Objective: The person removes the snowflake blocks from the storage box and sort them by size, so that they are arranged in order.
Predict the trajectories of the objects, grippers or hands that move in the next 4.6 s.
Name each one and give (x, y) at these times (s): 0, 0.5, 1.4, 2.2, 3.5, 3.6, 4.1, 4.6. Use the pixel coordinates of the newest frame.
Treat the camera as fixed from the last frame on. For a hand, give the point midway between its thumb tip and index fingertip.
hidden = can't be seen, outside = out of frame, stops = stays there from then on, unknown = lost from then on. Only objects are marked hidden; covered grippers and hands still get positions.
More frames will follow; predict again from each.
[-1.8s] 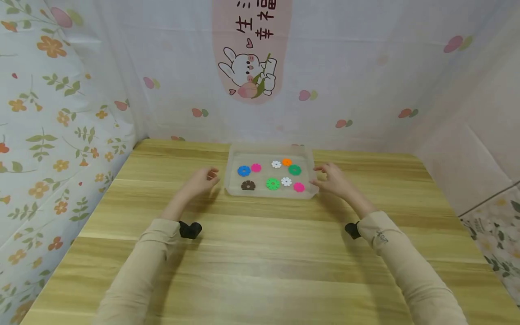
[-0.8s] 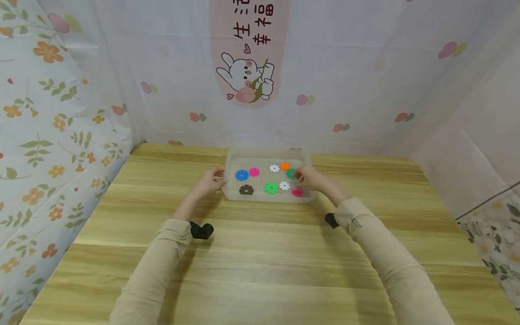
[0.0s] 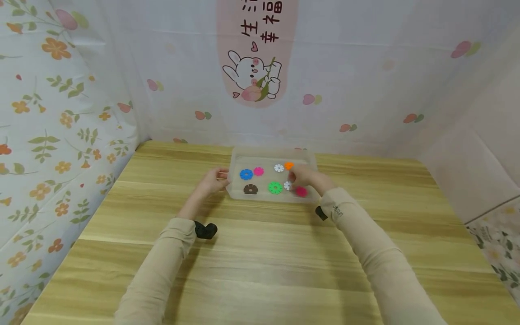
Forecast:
white snowflake block: (288, 186) (288, 185) (287, 182) (283, 184) (248, 207) (245, 211) (242, 214) (241, 216)
right hand: (293, 185) (291, 186) (292, 182) (288, 184) (251, 205) (248, 208) (246, 212) (246, 212)

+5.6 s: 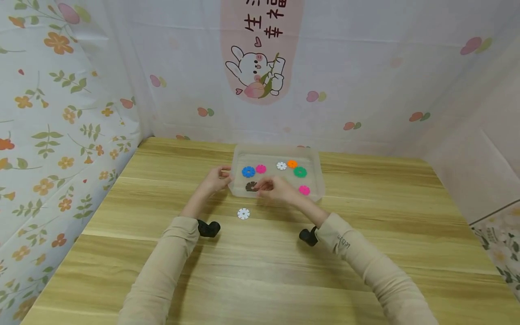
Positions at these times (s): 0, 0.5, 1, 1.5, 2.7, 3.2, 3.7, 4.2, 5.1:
right hand: (259, 193) (269, 182) (277, 171) (285, 164) (283, 167) stops

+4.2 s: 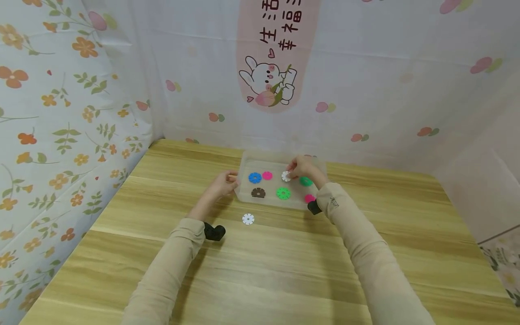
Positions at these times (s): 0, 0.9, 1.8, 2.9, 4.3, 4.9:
white snowflake block: (286, 176) (287, 178) (273, 189) (264, 211) (266, 221) (266, 221)
right hand: (290, 175) (292, 176) (277, 188) (269, 210) (276, 215) (288, 199)

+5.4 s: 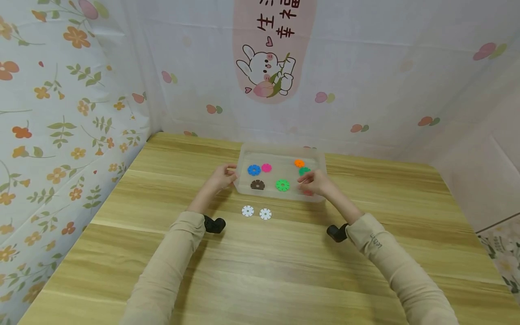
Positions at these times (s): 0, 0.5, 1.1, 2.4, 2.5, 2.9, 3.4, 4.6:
pink snowflake block: (309, 191) (309, 191) (307, 190) (306, 188) (305, 187) (302, 187) (299, 187) (289, 187)
right hand: (302, 185) (310, 188) (310, 191) (310, 187) (309, 186) (306, 185) (302, 184) (291, 185)

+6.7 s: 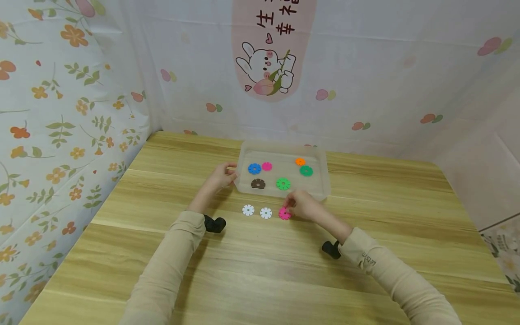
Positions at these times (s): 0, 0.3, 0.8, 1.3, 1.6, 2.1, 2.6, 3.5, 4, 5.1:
right hand: (289, 211) (288, 211) (287, 210) (291, 201) (292, 194) (294, 185) (293, 180) (281, 170) (277, 165) (271, 170)

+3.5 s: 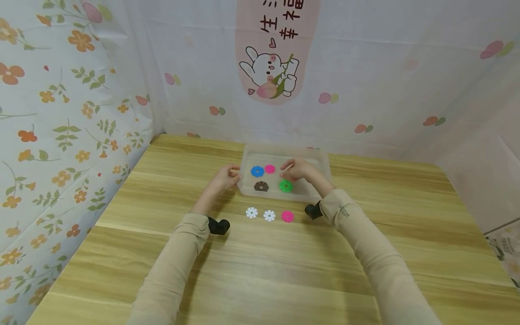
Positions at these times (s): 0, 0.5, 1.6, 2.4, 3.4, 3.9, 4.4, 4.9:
pink snowflake block: (270, 169) (270, 169) (268, 170) (269, 169) (279, 176) (285, 182) (294, 187) (296, 187)
right hand: (284, 173) (280, 167) (273, 172) (274, 169) (282, 175) (287, 180) (295, 184) (297, 184)

